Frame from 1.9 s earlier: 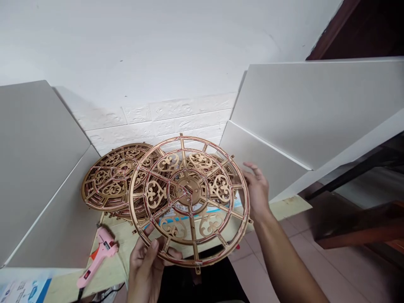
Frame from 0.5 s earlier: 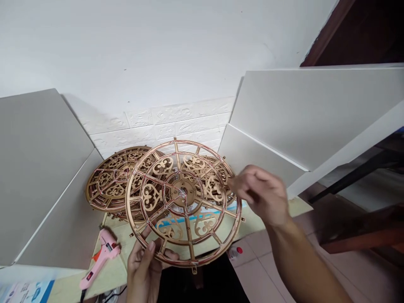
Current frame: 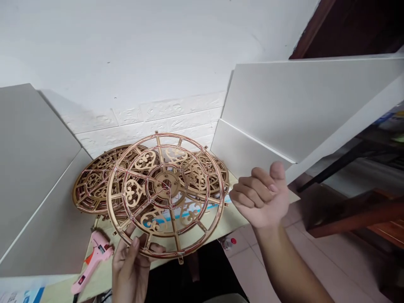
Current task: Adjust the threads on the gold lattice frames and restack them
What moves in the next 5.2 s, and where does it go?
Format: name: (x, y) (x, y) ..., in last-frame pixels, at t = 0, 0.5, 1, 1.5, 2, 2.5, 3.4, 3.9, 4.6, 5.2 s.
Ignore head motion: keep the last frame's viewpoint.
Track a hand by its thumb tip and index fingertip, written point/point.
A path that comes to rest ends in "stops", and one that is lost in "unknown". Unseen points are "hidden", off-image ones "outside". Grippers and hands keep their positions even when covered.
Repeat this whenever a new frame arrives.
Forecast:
large round gold lattice frame: (166, 187) (127, 180) (124, 179) (123, 180) (123, 180) (123, 180) (123, 180) (123, 180) (117, 183) (121, 180)
left hand: (143, 236)/(136, 220) (110, 218)/(107, 212) (113, 222)/(114, 225) (179, 238)/(181, 229) (200, 235)/(209, 225) (192, 255)/(198, 270) (228, 256)/(227, 265) (169, 242)/(174, 267) (101, 233)/(115, 236) (107, 215)/(110, 220)
right hand: (276, 161)/(270, 191) (276, 160)/(271, 193) (262, 166)/(255, 196) (245, 172)/(244, 203) (238, 178)/(238, 211) (254, 177)/(253, 209) (268, 195)/(261, 244) (199, 192)/(194, 206) (160, 184)/(168, 199) (170, 183)/(178, 197)

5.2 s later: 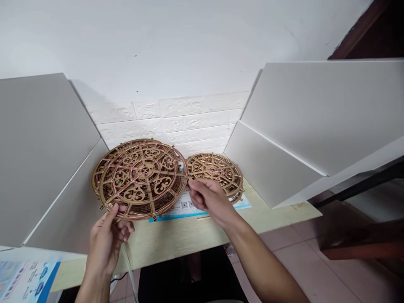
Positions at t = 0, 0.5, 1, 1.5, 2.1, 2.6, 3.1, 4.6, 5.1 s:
large round gold lattice frame: (142, 172) (145, 169) (163, 170) (182, 172) (185, 168) (186, 167) (193, 167) (204, 171) (201, 171)
left hand: (123, 204)/(125, 209) (135, 212)/(133, 210) (152, 224)/(153, 221) (173, 230)/(176, 225) (171, 222)/(173, 222) (171, 221)/(172, 221) (179, 223)/(179, 226) (179, 234)/(176, 239) (177, 233)/(178, 239)
right hand: (189, 179)/(195, 195) (198, 185)/(197, 198) (208, 188)/(219, 208) (226, 199)/(227, 207) (240, 194)/(246, 211) (227, 203)/(226, 199) (223, 205)/(223, 206) unknown

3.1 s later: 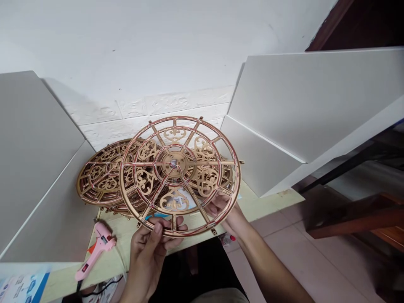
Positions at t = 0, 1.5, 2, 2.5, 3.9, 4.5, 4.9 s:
large round gold lattice frame: (175, 165) (187, 168) (184, 168) (168, 165) (173, 169) stops
left hand: (165, 222)/(166, 225) (166, 233)/(165, 237) (165, 232)/(166, 238) (157, 231)/(158, 237) (164, 242)/(166, 243) (163, 240)/(165, 235) (163, 244)/(164, 239)

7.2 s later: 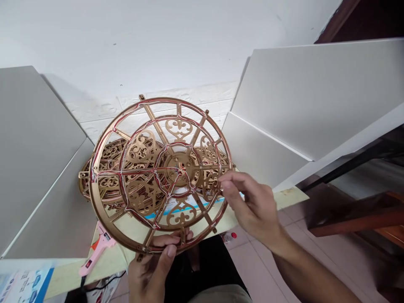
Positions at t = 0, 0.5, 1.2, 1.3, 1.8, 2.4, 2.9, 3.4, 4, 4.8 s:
large round gold lattice frame: (175, 168) (168, 166) (176, 169) (179, 170) (179, 169) (179, 169) (195, 173) (203, 174) (207, 177) (194, 195)
left hand: (174, 244)/(174, 239) (166, 238)/(166, 235) (171, 246)/(173, 244) (173, 249)/(174, 247) (170, 247)/(172, 246) (169, 238)/(172, 239) (179, 232)/(185, 229) (169, 237)/(174, 220) (173, 233)/(178, 225) (157, 214)/(153, 216)
right hand: (222, 184)/(217, 183) (238, 192)/(237, 188) (212, 212)/(206, 217) (215, 214)/(209, 218) (225, 209)/(217, 217) (248, 174)/(249, 175) (251, 191)/(242, 178) (258, 188)/(248, 178) (259, 189)/(250, 178) (253, 195)/(241, 186)

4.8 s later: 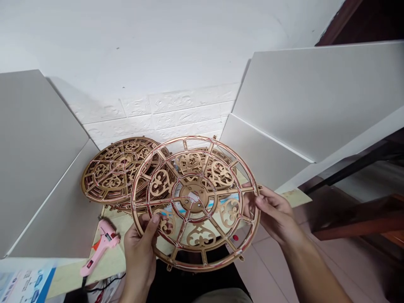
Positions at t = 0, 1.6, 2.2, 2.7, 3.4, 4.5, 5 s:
large round gold lattice frame: (194, 196) (214, 212) (212, 212) (211, 215) (211, 210) (213, 209) (213, 215)
left hand: (158, 215)/(154, 216) (147, 204)/(153, 200) (169, 214)/(174, 207) (171, 212)/(175, 204) (175, 207)/(178, 197) (167, 207)/(173, 195) (171, 205)/(176, 199)

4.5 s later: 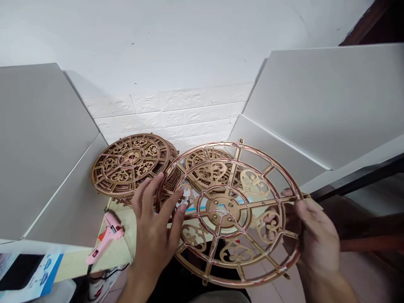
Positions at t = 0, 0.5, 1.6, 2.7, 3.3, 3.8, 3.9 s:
large round gold lattice frame: (222, 210) (222, 215) (223, 210) (222, 208) (227, 202) stops
left hand: (176, 204)/(183, 193) (179, 202)/(184, 196) (181, 208)/(188, 199) (187, 208)/(191, 200) (175, 208)/(178, 209) (148, 195)/(145, 189) (148, 192)/(148, 191)
right hand: (288, 201)/(283, 194) (286, 203)/(277, 197) (285, 199)/(277, 193) (285, 199)/(276, 193) (288, 197)/(281, 191) (283, 195)/(276, 189) (281, 196)/(274, 189)

